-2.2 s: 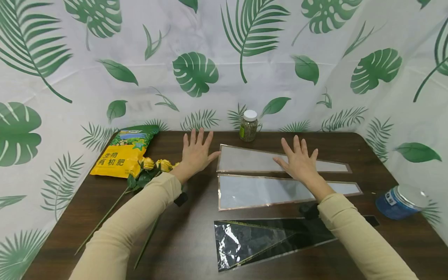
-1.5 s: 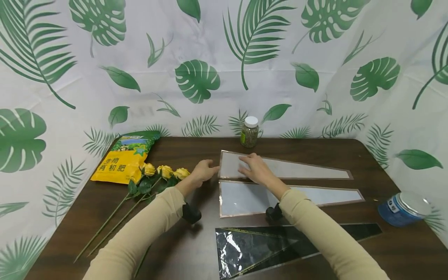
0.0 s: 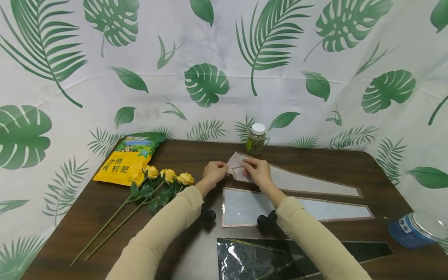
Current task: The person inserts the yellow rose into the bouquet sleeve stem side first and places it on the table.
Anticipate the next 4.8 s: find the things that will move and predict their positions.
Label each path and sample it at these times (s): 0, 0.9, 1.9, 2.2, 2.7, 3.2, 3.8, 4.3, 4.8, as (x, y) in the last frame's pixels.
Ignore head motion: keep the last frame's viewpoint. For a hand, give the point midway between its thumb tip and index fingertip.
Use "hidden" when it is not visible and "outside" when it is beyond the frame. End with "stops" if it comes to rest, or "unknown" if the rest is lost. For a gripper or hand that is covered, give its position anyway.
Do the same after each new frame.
yellow rose: (169, 198) (169, 198) (188, 203) (201, 182) (212, 139) (214, 136) (218, 142) (214, 144) (215, 147)
left hand: (231, 167) (172, 201) (181, 209) (196, 181) (208, 133) (206, 128) (211, 134) (207, 135) (209, 139)
right hand: (245, 162) (250, 161) (248, 161) (249, 162) (250, 161) (249, 161) (248, 158) (245, 156) (241, 152)

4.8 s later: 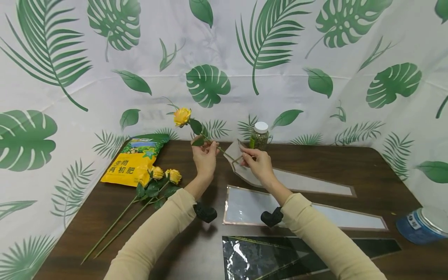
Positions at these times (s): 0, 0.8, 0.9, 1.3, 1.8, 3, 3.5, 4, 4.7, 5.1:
yellow rose: (216, 146) (229, 151) (229, 151) (229, 152) (234, 157) (239, 159) (242, 162) (241, 161) (261, 169) (269, 175)
pale pink bouquet sleeve: (288, 180) (289, 181) (289, 181) (288, 176) stops
left hand: (212, 139) (227, 143) (227, 143) (227, 146) (227, 148) (220, 144) (229, 151) (239, 161) (237, 164) (239, 172)
right hand: (244, 151) (243, 151) (243, 150) (242, 149) (246, 148) (244, 147) (244, 148) (243, 148) (261, 161) (279, 173)

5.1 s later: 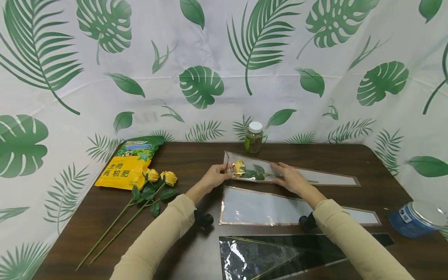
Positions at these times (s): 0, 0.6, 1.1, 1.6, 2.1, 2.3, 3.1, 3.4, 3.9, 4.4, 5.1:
white bouquet sleeve: (287, 210) (287, 210) (287, 210) (287, 210) (287, 210) (287, 210) (292, 203) (292, 205) (291, 204) (287, 192) (294, 213)
left hand: (235, 172) (237, 172) (232, 171) (222, 176) (218, 203) (225, 204) (237, 195) (231, 194) (233, 193) (230, 193) (168, 195)
right hand: (274, 172) (277, 171) (280, 170) (275, 169) (242, 200) (241, 201) (241, 189) (247, 188) (242, 189) (244, 188) (245, 186)

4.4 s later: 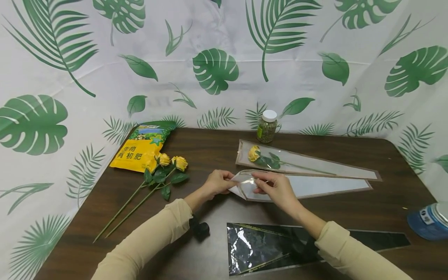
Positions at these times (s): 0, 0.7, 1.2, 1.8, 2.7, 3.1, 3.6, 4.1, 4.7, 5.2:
yellow rose: (154, 189) (154, 189) (152, 191) (158, 195) (206, 133) (213, 141) (216, 151) (226, 159) (232, 162) (236, 167)
white bouquet sleeve: (301, 186) (307, 208) (304, 207) (305, 207) (306, 207) (304, 207) (303, 205) (300, 205) (298, 204) (301, 200)
left hand: (240, 183) (178, 181) (153, 192) (164, 194) (206, 126) (214, 137) (218, 146) (223, 148) (232, 152) (233, 159)
right hand: (255, 178) (256, 177) (254, 176) (254, 176) (253, 175) (251, 173) (251, 169) (249, 165) stops

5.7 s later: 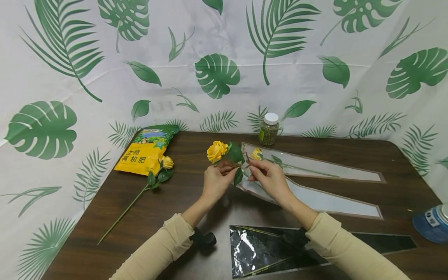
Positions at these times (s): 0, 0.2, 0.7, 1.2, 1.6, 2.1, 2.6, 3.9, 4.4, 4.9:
yellow rose: (243, 172) (242, 172) (244, 171) (244, 170) (244, 171) (244, 170) (244, 171) (252, 173) (259, 179) (263, 183)
left hand: (240, 166) (238, 165) (236, 164) (234, 161) (234, 160) (230, 158) (224, 151) (229, 153) (238, 161) (243, 170)

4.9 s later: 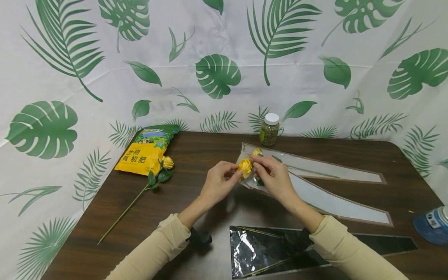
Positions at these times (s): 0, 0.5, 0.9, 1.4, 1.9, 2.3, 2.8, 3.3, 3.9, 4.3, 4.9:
yellow rose: (263, 184) (265, 183) (266, 184) (268, 186) (273, 189) (278, 195) stops
white bouquet sleeve: (308, 194) (307, 190) (310, 193) (310, 194) (307, 199) (308, 203) (309, 202) (308, 203) (308, 203) stops
left hand: (243, 170) (244, 173) (247, 173) (249, 179) (247, 181) (247, 191) (244, 191) (241, 192) (239, 194) (247, 184) (245, 183)
right hand: (254, 161) (255, 160) (256, 161) (253, 165) (273, 184) (283, 193) (284, 192) (283, 192) (284, 191) (282, 194) (287, 192)

